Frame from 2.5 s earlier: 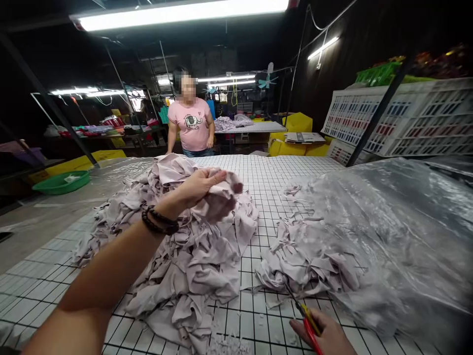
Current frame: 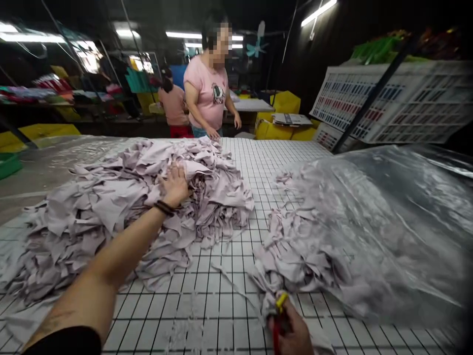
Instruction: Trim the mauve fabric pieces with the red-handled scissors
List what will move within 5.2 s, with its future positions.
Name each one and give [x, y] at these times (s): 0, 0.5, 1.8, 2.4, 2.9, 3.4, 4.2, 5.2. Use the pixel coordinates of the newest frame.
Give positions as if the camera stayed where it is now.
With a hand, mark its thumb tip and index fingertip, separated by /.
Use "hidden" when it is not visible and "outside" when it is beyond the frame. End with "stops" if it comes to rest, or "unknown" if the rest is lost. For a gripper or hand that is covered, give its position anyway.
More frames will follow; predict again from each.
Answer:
red and yellow handled scissors: hidden [384, 344] [314, 260] [315, 248] [267, 309] [270, 317] [271, 349] outside
mauve fabric piece: hidden [317, 336] [256, 300] [260, 300] [234, 326] [235, 324] [235, 322] [227, 323]
left hand: [195, 191]/[183, 168] [279, 346]/[271, 316] [197, 313]/[204, 300] [208, 342]/outside [238, 321]/[246, 326] [240, 325]/[245, 334] [245, 332]/[247, 339] [235, 338]/[240, 346]

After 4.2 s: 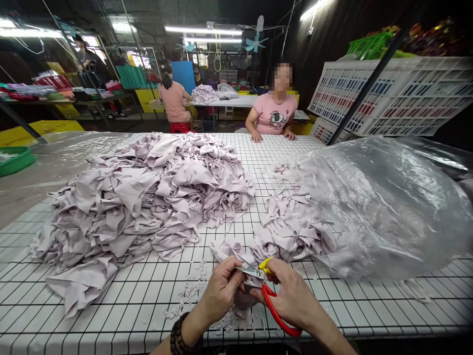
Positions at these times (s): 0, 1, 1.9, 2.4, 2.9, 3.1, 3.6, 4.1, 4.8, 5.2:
red and yellow handled scissors: [266, 285] [266, 290] [287, 230] [258, 246] [247, 244] [242, 243] [244, 248] [250, 275] [237, 243] [258, 262]
mauve fabric piece: [238, 266] [232, 268] [228, 259] [232, 260] [220, 258] [215, 260] [199, 261] [202, 270] [219, 260] [218, 276]
left hand: [246, 271]/[247, 277] [238, 275]/[242, 284] [192, 251]/[180, 264] [226, 268]/[225, 246] [245, 289]/[237, 261] [224, 255]/[226, 257] [182, 257]/[179, 250] [230, 264]/[234, 271] [226, 263]/[233, 268] [225, 255]/[232, 261]
right hand: [260, 288]/[269, 282] [255, 297]/[273, 295] [268, 232]/[277, 231] [252, 251]/[257, 249] [236, 247]/[241, 245] [236, 251]/[236, 247] [246, 253]/[245, 249] [242, 279]/[245, 274] [225, 246]/[231, 239] [248, 271]/[263, 263]

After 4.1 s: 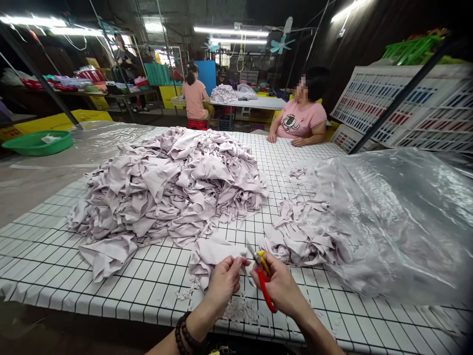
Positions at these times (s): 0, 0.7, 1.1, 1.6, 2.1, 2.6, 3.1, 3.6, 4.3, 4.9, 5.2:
red and yellow handled scissors: [262, 270] [252, 237] [272, 259] [267, 268] [268, 270] [281, 263] [308, 245] [256, 261] [283, 259] [256, 232] [264, 237]
mauve fabric piece: [215, 258] [235, 250] [233, 265] [237, 262] [236, 264] [237, 259] [201, 158] hidden hidden hidden hidden
mauve fabric piece: hidden hidden hidden hidden hidden [277, 244] [277, 244] [285, 237] [269, 255] [263, 263] [258, 269]
left hand: [243, 256]/[245, 264] [243, 253]/[249, 259] [241, 246]/[247, 253] [246, 253]/[249, 264] [246, 254]/[249, 267] [249, 266]/[245, 252] [201, 161]/[199, 149] [268, 226]/[267, 242] [263, 255]/[263, 269] [269, 273]/[273, 285] [252, 259]/[256, 270]
right hand: [253, 272]/[257, 269] [240, 238]/[246, 233] [261, 266]/[276, 260] [259, 269]/[272, 265] [260, 270]/[275, 271] [270, 268]/[287, 272] [307, 244]/[308, 244] [263, 265]/[260, 263] [285, 263]/[281, 257] [256, 238]/[253, 232] [256, 239]/[260, 239]

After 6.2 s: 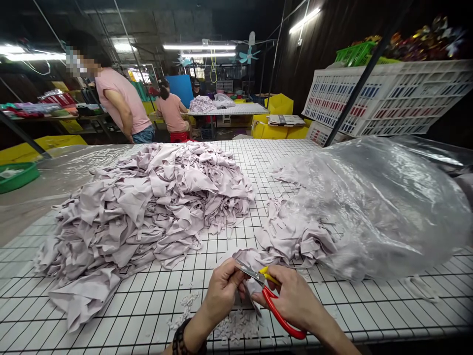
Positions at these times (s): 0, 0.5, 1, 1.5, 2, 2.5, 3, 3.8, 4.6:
red and yellow handled scissors: [267, 288] [267, 288] [278, 269] [231, 277] [287, 250] [263, 303] [236, 280] [250, 285] [245, 290]
mauve fabric piece: [247, 275] [248, 274] [220, 271] [212, 266] [226, 243] [215, 262] [206, 259] [204, 254] [202, 254]
left hand: [246, 270]/[249, 280] [245, 273]/[247, 283] [196, 250]/[193, 260] [220, 276]/[216, 271] [206, 222]/[213, 226] [239, 294]/[248, 308] [230, 289]/[235, 297] [221, 273]/[228, 282] [223, 277]/[227, 289]
right hand: [257, 294]/[273, 291] [257, 292]/[278, 297] [272, 273]/[272, 268] [233, 283]/[230, 274] [272, 256]/[279, 255] [247, 317]/[257, 311] [226, 282]/[228, 275] [242, 296]/[254, 285] [237, 293]/[250, 288]

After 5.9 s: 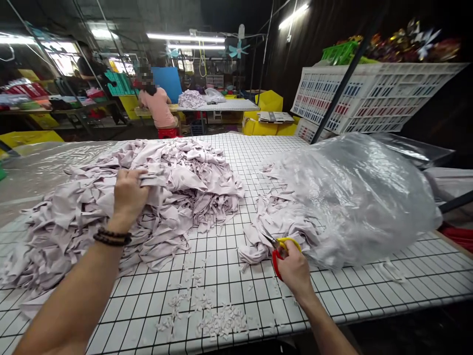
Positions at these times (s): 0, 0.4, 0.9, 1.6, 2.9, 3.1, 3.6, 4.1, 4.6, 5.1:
red and yellow handled scissors: [279, 250] [254, 235] [225, 308] [253, 257] [266, 285] [267, 286] [279, 282] [270, 256] [271, 267] [251, 293]
mauve fabric piece: [255, 247] [255, 247] [261, 232] [254, 239] [255, 245] [255, 245] [256, 252] [234, 258] [217, 240] [213, 261]
left hand: [149, 180]/[144, 173] [216, 217]/[216, 219] [251, 241]/[252, 246] [236, 254]/[240, 264] [248, 263]/[249, 274] [249, 263]/[249, 276] [243, 259]/[245, 271] [202, 236]/[199, 248] [198, 185]/[195, 200] [238, 265]/[239, 299]
right hand: [274, 248]/[278, 248] [256, 235]/[255, 233] [226, 323]/[228, 313] [245, 255]/[247, 252] [255, 286]/[270, 284] [256, 286]/[272, 286] [266, 278]/[279, 285] [265, 259]/[264, 253] [263, 263]/[263, 259] [256, 286]/[252, 286]

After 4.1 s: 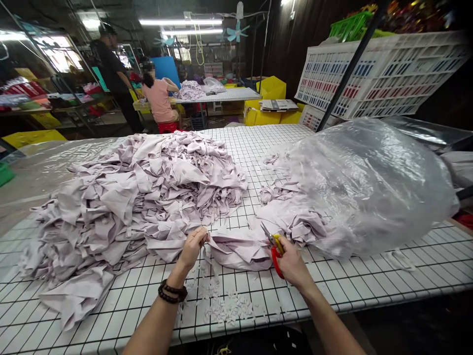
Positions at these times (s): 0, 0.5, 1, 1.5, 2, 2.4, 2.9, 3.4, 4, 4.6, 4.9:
red and yellow handled scissors: [275, 248] [276, 258] [256, 283] [247, 300] [236, 263] [243, 251] [246, 265] [249, 278] [248, 277] [251, 282] [265, 268]
mauve fabric piece: [238, 249] [221, 233] [217, 253] [216, 258] [207, 260] [206, 255] [205, 257] [205, 257] [206, 257] [207, 256] [218, 251]
left hand: [206, 229]/[203, 241] [199, 178]/[196, 193] [242, 257]/[244, 289] [239, 276]/[245, 281] [230, 280]/[234, 275] [217, 266]/[226, 267] [224, 266]/[232, 273] [227, 265]/[230, 274] [228, 267]/[232, 277] [229, 268]/[233, 279] [223, 259]/[216, 247]
right hand: [270, 250]/[268, 244] [268, 254]/[268, 250] [261, 277]/[257, 277] [252, 293]/[244, 290] [228, 264]/[230, 257] [234, 251]/[238, 249] [234, 266]/[242, 266] [244, 281]/[253, 275] [244, 279]/[254, 276] [244, 280]/[256, 281] [256, 270]/[268, 273]

